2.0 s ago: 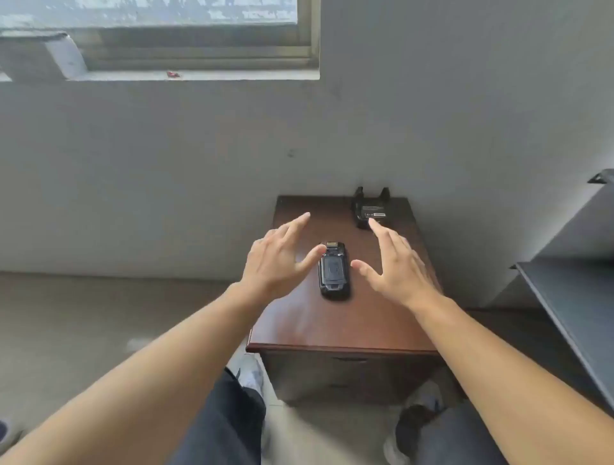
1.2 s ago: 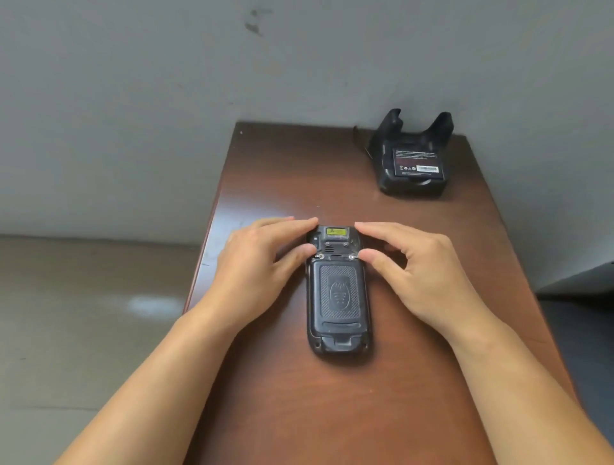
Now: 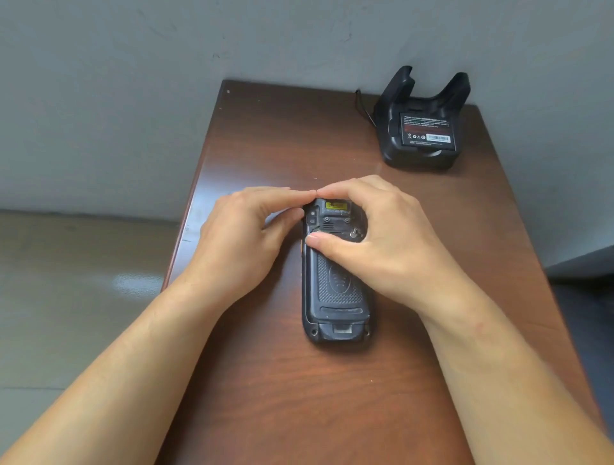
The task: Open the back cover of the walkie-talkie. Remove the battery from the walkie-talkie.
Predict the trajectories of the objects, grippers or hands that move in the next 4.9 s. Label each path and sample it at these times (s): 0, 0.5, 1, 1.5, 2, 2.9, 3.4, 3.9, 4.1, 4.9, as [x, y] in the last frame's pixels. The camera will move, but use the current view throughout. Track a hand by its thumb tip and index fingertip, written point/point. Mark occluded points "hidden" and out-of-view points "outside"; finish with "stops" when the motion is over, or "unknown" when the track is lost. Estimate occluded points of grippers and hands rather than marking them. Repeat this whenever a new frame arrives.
black textured back cover: [338, 283] [338, 283] [338, 283] [338, 283] [342, 276] [418, 252] [437, 291] [441, 293] [442, 297] [429, 328]
left hand: [297, 208]/[313, 186] [303, 209]/[312, 176] [307, 205]/[315, 189] [315, 195]/[321, 185] [314, 194]/[319, 188] [315, 195]/[322, 194] [317, 197]/[320, 195] stops
right hand: [305, 233]/[313, 191] [308, 221]/[315, 195] [315, 220]/[314, 189] [322, 274]/[334, 235] [341, 239]/[344, 224] [446, 211]/[423, 208] [443, 255]/[431, 256] [439, 257]/[430, 256] [440, 260]/[431, 258] [412, 251]/[413, 225]

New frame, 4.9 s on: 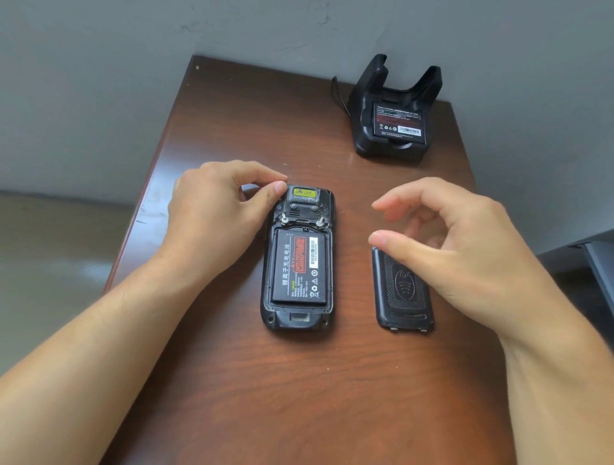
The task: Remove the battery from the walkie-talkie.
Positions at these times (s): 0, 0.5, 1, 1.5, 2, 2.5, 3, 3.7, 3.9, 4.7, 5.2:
black battery with bright red label: [300, 267] [300, 267] [301, 267] [301, 249] [301, 247] [302, 243] [314, 249] [341, 240] [359, 222] [415, 194] [402, 211]
left hand: [283, 182]/[286, 184] [283, 181]/[287, 180] [284, 180]/[289, 179] [283, 179]/[287, 178] [271, 287]/[266, 217] [294, 266]/[293, 241] [305, 272]/[301, 248] [310, 273]/[321, 223] [363, 277]/[349, 191] [414, 220]/[409, 169] [397, 235]/[385, 201]
right hand: [374, 240]/[376, 213] [298, 311]/[288, 246] [306, 301]/[285, 262] [318, 266]/[298, 258] [321, 254]/[312, 238] [326, 246]/[332, 221] [342, 240]/[321, 234] [359, 237]/[343, 224] [373, 228]/[369, 209] [506, 225]/[510, 210] [511, 255]/[507, 217]

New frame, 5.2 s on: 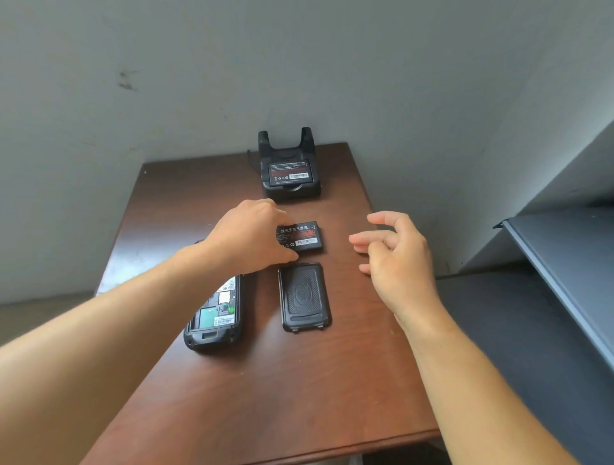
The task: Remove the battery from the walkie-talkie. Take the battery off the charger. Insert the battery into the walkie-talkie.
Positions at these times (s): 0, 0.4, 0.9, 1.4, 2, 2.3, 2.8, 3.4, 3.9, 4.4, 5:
black battery with dark red label: [290, 173] [290, 173] [290, 173] [290, 173] [284, 173] [284, 172] [281, 166] [224, 233] [179, 306] [173, 303] [207, 289]
left hand: [297, 256]/[289, 232] [298, 256]/[294, 220] [275, 200]/[266, 171] [279, 185]/[263, 119] [277, 193]/[261, 123] [276, 194]/[260, 122] [275, 197]/[261, 123] [186, 228]/[204, 231] [154, 300]/[160, 312] [151, 313]/[157, 326] [199, 317]/[190, 275]
right hand: [381, 249]/[367, 221] [378, 248]/[363, 220] [305, 207]/[298, 192] [292, 179]/[288, 149] [289, 183]/[286, 162] [288, 180]/[286, 160] [281, 179]/[273, 150] [238, 234]/[201, 214] [197, 304]/[153, 294] [189, 366]/[196, 259] [219, 322]/[228, 267]

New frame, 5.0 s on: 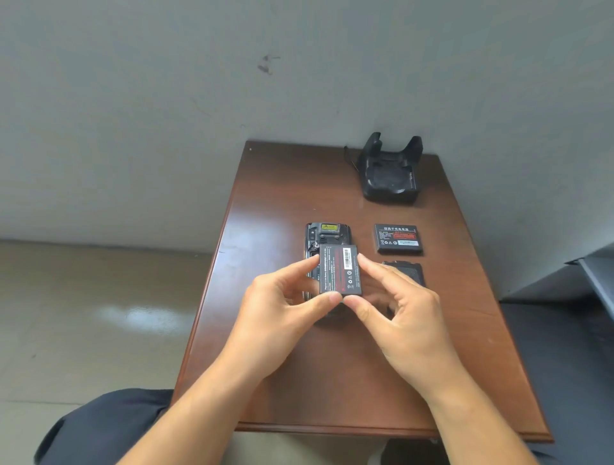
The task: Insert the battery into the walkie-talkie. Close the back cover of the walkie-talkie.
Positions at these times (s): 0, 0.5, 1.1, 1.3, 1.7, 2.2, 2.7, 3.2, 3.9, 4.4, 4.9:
black textured back cover: [408, 275] [408, 275] [408, 275] [408, 275] [408, 275] [408, 275] [408, 275] [408, 275] [405, 290] [404, 274] [338, 269]
left hand: [338, 292]/[322, 254] [327, 291]/[315, 259] [330, 292]/[316, 261] [329, 291]/[318, 264] [333, 294]/[316, 259] [333, 293]/[318, 259] [319, 293]/[317, 249] [319, 292]/[322, 260] [309, 290]/[313, 253] [307, 292]/[313, 253] [337, 324]/[310, 237]
right hand: [346, 301]/[358, 253] [339, 302]/[344, 264] [340, 299]/[346, 261] [339, 297]/[346, 258] [339, 298]/[346, 258] [341, 297]/[345, 258] [341, 294]/[344, 260] [341, 293]/[344, 252] [401, 301]/[407, 260] [419, 254]/[423, 244] [350, 245]/[352, 233]

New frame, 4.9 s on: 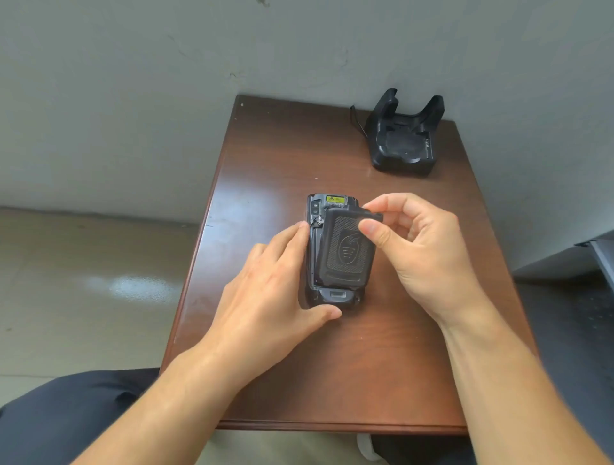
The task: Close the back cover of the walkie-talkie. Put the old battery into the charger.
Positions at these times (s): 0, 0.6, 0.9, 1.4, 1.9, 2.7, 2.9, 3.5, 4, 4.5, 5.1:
black textured back cover: [347, 249] [337, 254] stops
black battery with bright red label: [418, 212] [418, 212] [418, 212] [418, 212] [418, 212] [418, 212] [418, 212] [418, 212] [418, 212] [418, 212] [413, 173]
left hand: [345, 311]/[316, 211] [342, 309]/[320, 199] [341, 310]/[319, 202] [344, 308]/[326, 210] [313, 235]/[327, 214] [313, 234]/[324, 215] [313, 234]/[323, 217] [328, 227]/[322, 216] [324, 226]/[313, 220] [326, 228]/[316, 222] [311, 221]/[315, 196]
right hand: [363, 222]/[366, 207] [343, 231]/[345, 215] [342, 234]/[345, 216] [337, 243]/[345, 211] [336, 244]/[347, 216] [338, 245]/[351, 224] [337, 245]/[354, 226] [336, 245]/[354, 226] [336, 244]/[355, 224] [374, 222]/[387, 210] [402, 210]/[399, 179]

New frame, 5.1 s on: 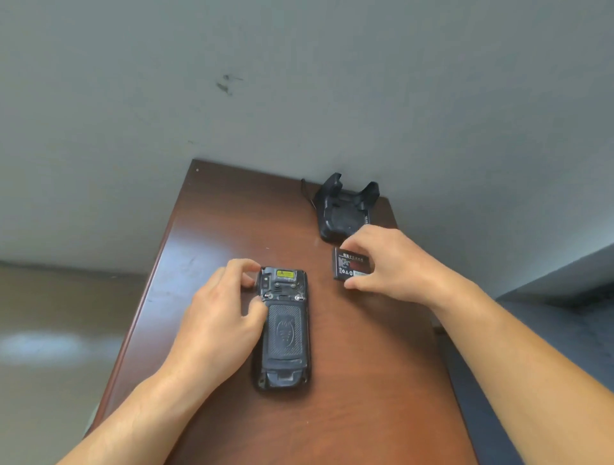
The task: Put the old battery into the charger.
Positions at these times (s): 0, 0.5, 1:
black battery with bright red label: [353, 265] [354, 203] [356, 210]
left hand: [260, 297]/[265, 273] [274, 229]/[277, 206] [337, 245]/[339, 166]
right hand: [344, 285]/[342, 254] [354, 222]/[351, 199] [350, 224]/[351, 203]

